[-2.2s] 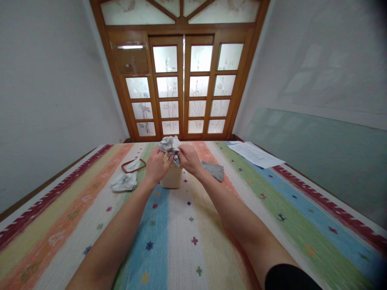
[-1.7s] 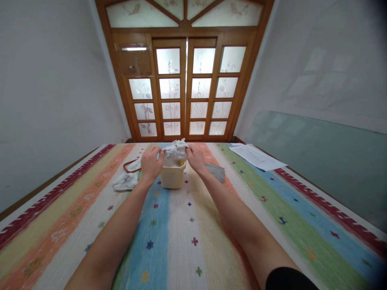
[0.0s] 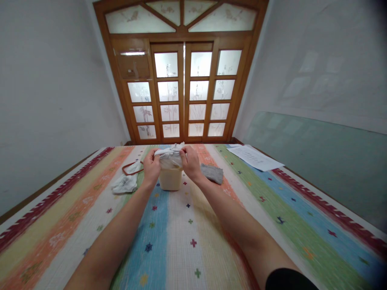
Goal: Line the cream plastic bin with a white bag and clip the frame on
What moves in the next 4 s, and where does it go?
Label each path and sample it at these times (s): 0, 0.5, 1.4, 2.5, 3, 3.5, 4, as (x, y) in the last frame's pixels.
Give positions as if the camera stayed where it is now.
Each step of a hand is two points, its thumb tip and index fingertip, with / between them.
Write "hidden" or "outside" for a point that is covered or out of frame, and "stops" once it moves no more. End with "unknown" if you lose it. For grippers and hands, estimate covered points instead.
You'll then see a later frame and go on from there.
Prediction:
white plastic bag: (170, 155) (170, 156) (173, 156) (170, 157) (171, 168) (167, 168) (158, 157)
left hand: (159, 155)/(163, 152) (164, 158)/(170, 154) (166, 161)/(173, 149) unknown
right hand: (181, 150)/(181, 154) (177, 157)/(180, 160) (178, 156)/(178, 158) (191, 140)/(189, 148) (174, 154)/(173, 156) (171, 158)/(172, 160) (188, 147)/(190, 155)

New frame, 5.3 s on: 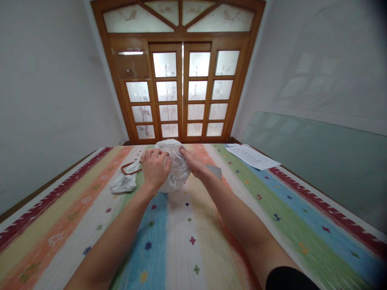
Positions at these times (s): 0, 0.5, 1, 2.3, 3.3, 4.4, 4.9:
white plastic bag: (172, 165) (170, 163) (172, 168) (173, 177) (171, 179) (172, 182) (171, 183)
left hand: (170, 159)/(170, 157) (180, 167)/(178, 162) (179, 167)/(175, 172) (180, 166)/(180, 164) (164, 164)/(167, 159) stops

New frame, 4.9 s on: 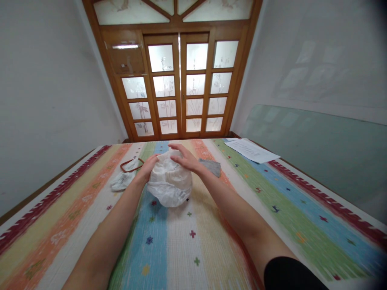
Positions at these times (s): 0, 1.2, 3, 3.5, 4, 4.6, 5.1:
right hand: (171, 156)/(169, 146) (172, 158)/(171, 155) (173, 157)/(174, 160) (174, 157)/(175, 161) (174, 157)/(176, 161) (172, 157)/(172, 160) (172, 157)/(171, 160)

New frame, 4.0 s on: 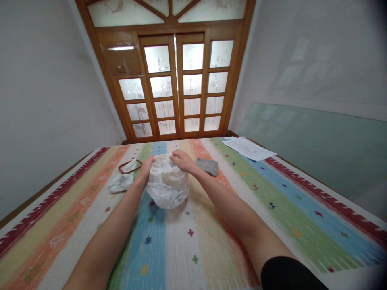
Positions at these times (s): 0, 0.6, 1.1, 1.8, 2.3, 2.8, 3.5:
right hand: (171, 157)/(173, 161) (169, 157)/(169, 160) (169, 157)/(168, 160) (170, 157)/(169, 161) (171, 156)/(170, 161) (171, 156)/(170, 161) (176, 149)/(170, 155)

